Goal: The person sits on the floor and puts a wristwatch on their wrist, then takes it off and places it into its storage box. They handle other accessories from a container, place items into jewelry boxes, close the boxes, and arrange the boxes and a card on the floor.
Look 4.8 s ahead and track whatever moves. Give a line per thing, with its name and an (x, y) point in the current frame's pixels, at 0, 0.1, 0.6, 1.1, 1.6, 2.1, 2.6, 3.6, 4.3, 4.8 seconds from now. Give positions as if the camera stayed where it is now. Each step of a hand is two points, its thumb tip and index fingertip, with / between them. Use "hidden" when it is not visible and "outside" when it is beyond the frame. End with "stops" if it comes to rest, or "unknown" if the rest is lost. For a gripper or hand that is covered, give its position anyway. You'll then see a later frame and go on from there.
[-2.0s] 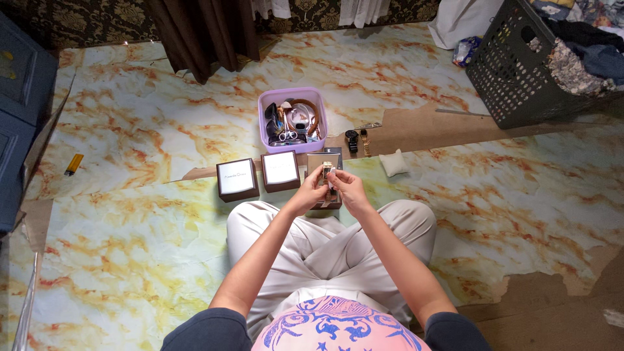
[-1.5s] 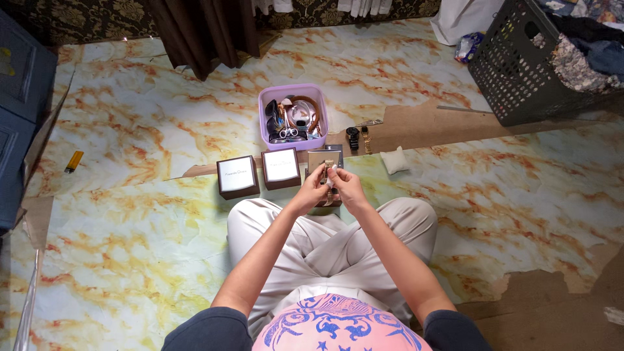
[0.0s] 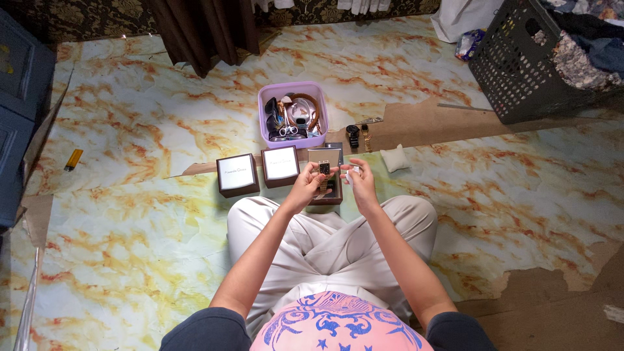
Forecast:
gold square-faced wristwatch: (324, 169) (326, 169) (327, 170) (326, 170) (325, 173) (323, 178) (321, 181) (319, 181) (316, 183) (316, 188)
folded white tissue: (351, 174) (349, 172) (343, 172) (341, 173) (342, 175) (342, 179) (339, 185) (332, 198) (322, 201) (323, 202)
left hand: (325, 170)/(327, 166) (326, 170)/(326, 167) (326, 171)/(324, 174) (326, 171)/(321, 164) (310, 165)/(330, 171) (320, 170)/(330, 168) (317, 177)/(328, 173) (324, 186)/(329, 182) (324, 195)/(320, 192) (320, 196)/(323, 194)
right hand: (348, 163)/(346, 152) (341, 159)/(335, 150) (327, 169)/(329, 159) (324, 169)/(327, 161) (323, 171)/(325, 161) (324, 172)/(325, 164) (321, 174)/(321, 168) (315, 187)/(311, 191) (312, 196)/(315, 195) (316, 199)/(317, 193)

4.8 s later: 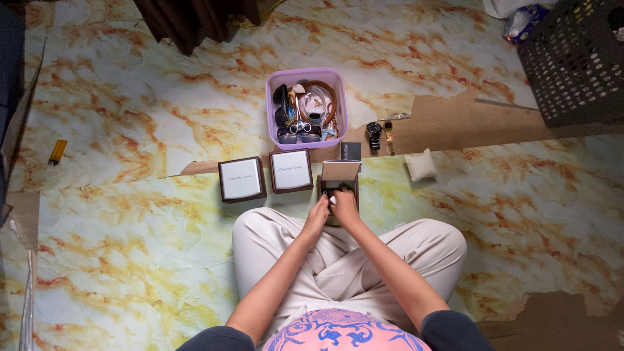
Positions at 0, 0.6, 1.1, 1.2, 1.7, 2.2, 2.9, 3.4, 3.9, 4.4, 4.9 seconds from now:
gold wristwatch with black dial: (389, 134) (389, 134) (389, 134) (389, 134) (385, 131) (385, 135) (381, 142) (373, 138) (377, 160) (359, 177) (351, 191)
folded white tissue: (332, 200) (401, 164) (402, 141) (394, 141) (380, 145) (382, 146) (383, 158) (386, 168) (392, 166) (369, 185) (353, 192)
left hand: (329, 191)/(331, 186) (329, 172)/(338, 162) (365, 137)/(371, 132) (370, 138)/(373, 136) (373, 144)/(385, 144) (371, 144)/(379, 145) (375, 134)/(387, 134) (371, 147)/(377, 132) (372, 172)/(380, 149) (358, 183)/(367, 167) (347, 184)/(361, 176)
right hand: (325, 197)/(327, 189) (390, 150)/(381, 147) (382, 127)/(384, 122) (377, 131)/(381, 128) (367, 136)/(380, 127) (367, 139)/(371, 139) (370, 153)/(374, 146) (384, 163)/(382, 156) (385, 165)/(396, 159) (361, 188)/(369, 174) (355, 204)/(354, 185)

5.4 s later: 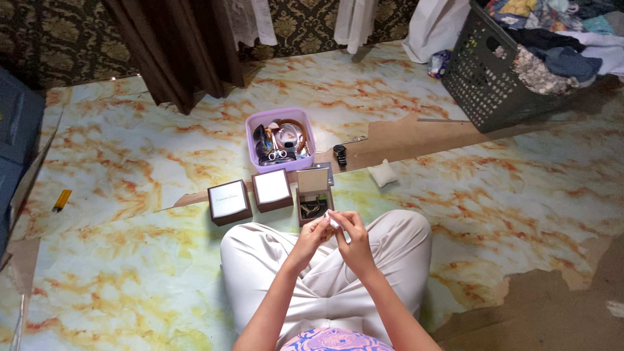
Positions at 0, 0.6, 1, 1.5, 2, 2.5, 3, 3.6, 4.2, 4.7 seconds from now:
gold wristwatch with black dial: (328, 222) (325, 223) (323, 223) (321, 224) (316, 220) (318, 215) (316, 215) (316, 211) (309, 204) (319, 209)
folded white tissue: (331, 218) (325, 229) (325, 225) (328, 225) (325, 230) (321, 233) (324, 233) (327, 232) (326, 236) (325, 229)
left hand: (325, 220)/(337, 217) (316, 225)/(330, 219) (319, 223)/(329, 228) (315, 226)/(327, 225) (310, 221)/(325, 216) (309, 218)/(321, 210) (316, 222)/(322, 210) (316, 218)/(320, 203) (305, 212)/(309, 196) (317, 216)/(323, 203)
right hand: (338, 229)/(330, 212) (335, 238)/(324, 222) (334, 235)/(323, 218) (336, 236)/(326, 218) (332, 241)/(322, 225) (327, 242)/(318, 226) (329, 242)/(322, 225) (332, 241)/(325, 224) (329, 248)/(322, 231) (327, 236)/(323, 221)

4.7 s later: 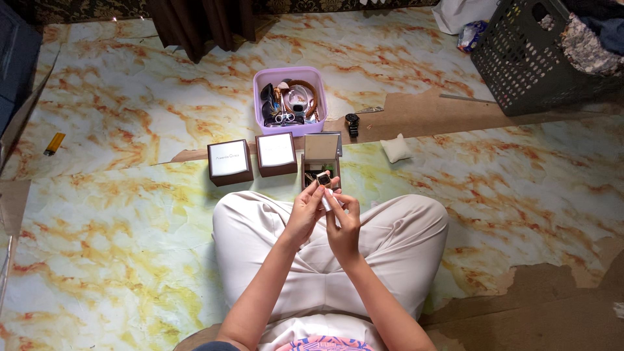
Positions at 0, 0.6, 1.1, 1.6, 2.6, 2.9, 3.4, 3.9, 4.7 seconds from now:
folded white tissue: (328, 200) (327, 199) (327, 202) (325, 205) (341, 203) (341, 191) (338, 194) (338, 201) (338, 211)
right hand: (329, 208)/(327, 191) (329, 209)/(325, 192) (331, 212)/(327, 194) (329, 214)/(323, 197) (340, 210)/(347, 191) (341, 197)/(347, 183) (330, 195)/(329, 187) (329, 200)/(326, 199) (333, 209)/(328, 208)

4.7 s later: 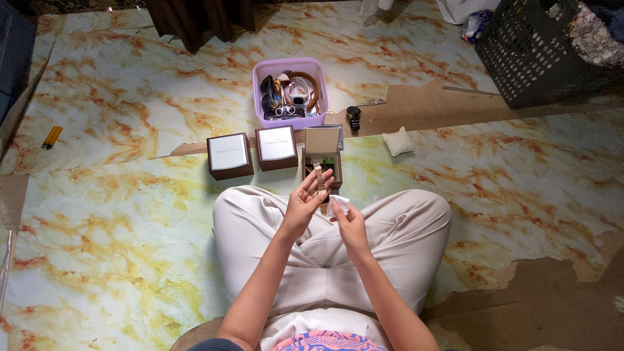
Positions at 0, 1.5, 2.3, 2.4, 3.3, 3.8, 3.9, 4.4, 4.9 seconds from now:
gold wristwatch with black dial: (321, 183) (322, 190) (326, 201) (325, 201) (323, 203) (323, 200) (320, 190) (316, 180) (315, 183)
folded white tissue: (338, 205) (333, 186) (331, 174) (330, 174) (329, 189) (326, 184) (325, 189) (324, 197) (321, 205)
left hand: (325, 192)/(321, 166) (323, 202)/(322, 171) (327, 208)/(327, 174) (327, 207)/(326, 173) (314, 190)/(321, 175) (320, 194)/(324, 176) (319, 193)/(321, 174) (315, 186)/(316, 165) (313, 181)/(310, 161)
right hand: (334, 203)/(329, 202) (340, 196)/(327, 187) (340, 184)/(326, 171) (338, 186)/(325, 173) (332, 200)/(323, 188) (333, 195)/(324, 181) (330, 200)/(322, 187) (318, 204)/(321, 186) (314, 213)/(317, 197)

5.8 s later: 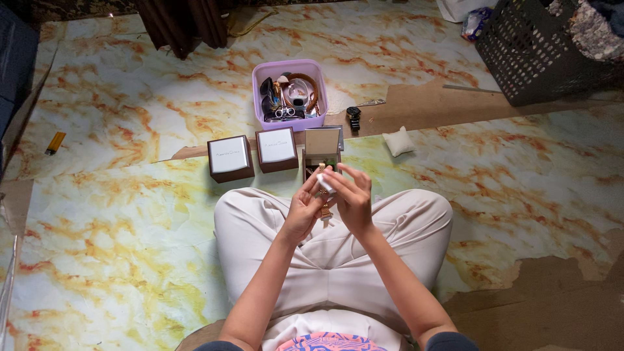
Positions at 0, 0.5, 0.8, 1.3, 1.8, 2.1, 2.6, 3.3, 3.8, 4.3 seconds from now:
gold wristwatch with black dial: (325, 205) (327, 209) (323, 203) (318, 183) (319, 186) (318, 189) (323, 189) (333, 190) (329, 190) (335, 188)
folded white tissue: (326, 182) (331, 174) (326, 185) (326, 198) (340, 205) (332, 206) (336, 201) (342, 201) (336, 202) (341, 197)
left hand: (326, 195)/(322, 166) (329, 202)/(326, 172) (323, 196)/(319, 165) (318, 198)/(314, 163) (321, 190)/(319, 157) (318, 181)/(313, 151) (318, 181)/(311, 163) (331, 192)/(332, 191) (324, 186)/(328, 187) (330, 190)/(334, 188)
right hand: (333, 186)/(325, 175) (339, 182)/(329, 169) (331, 189)/(321, 180) (331, 205)/(322, 195) (337, 207)/(333, 204) (325, 206)/(327, 201) (329, 199)/(328, 191) (338, 195)/(334, 190) (340, 195)/(333, 194) (347, 188)/(340, 179)

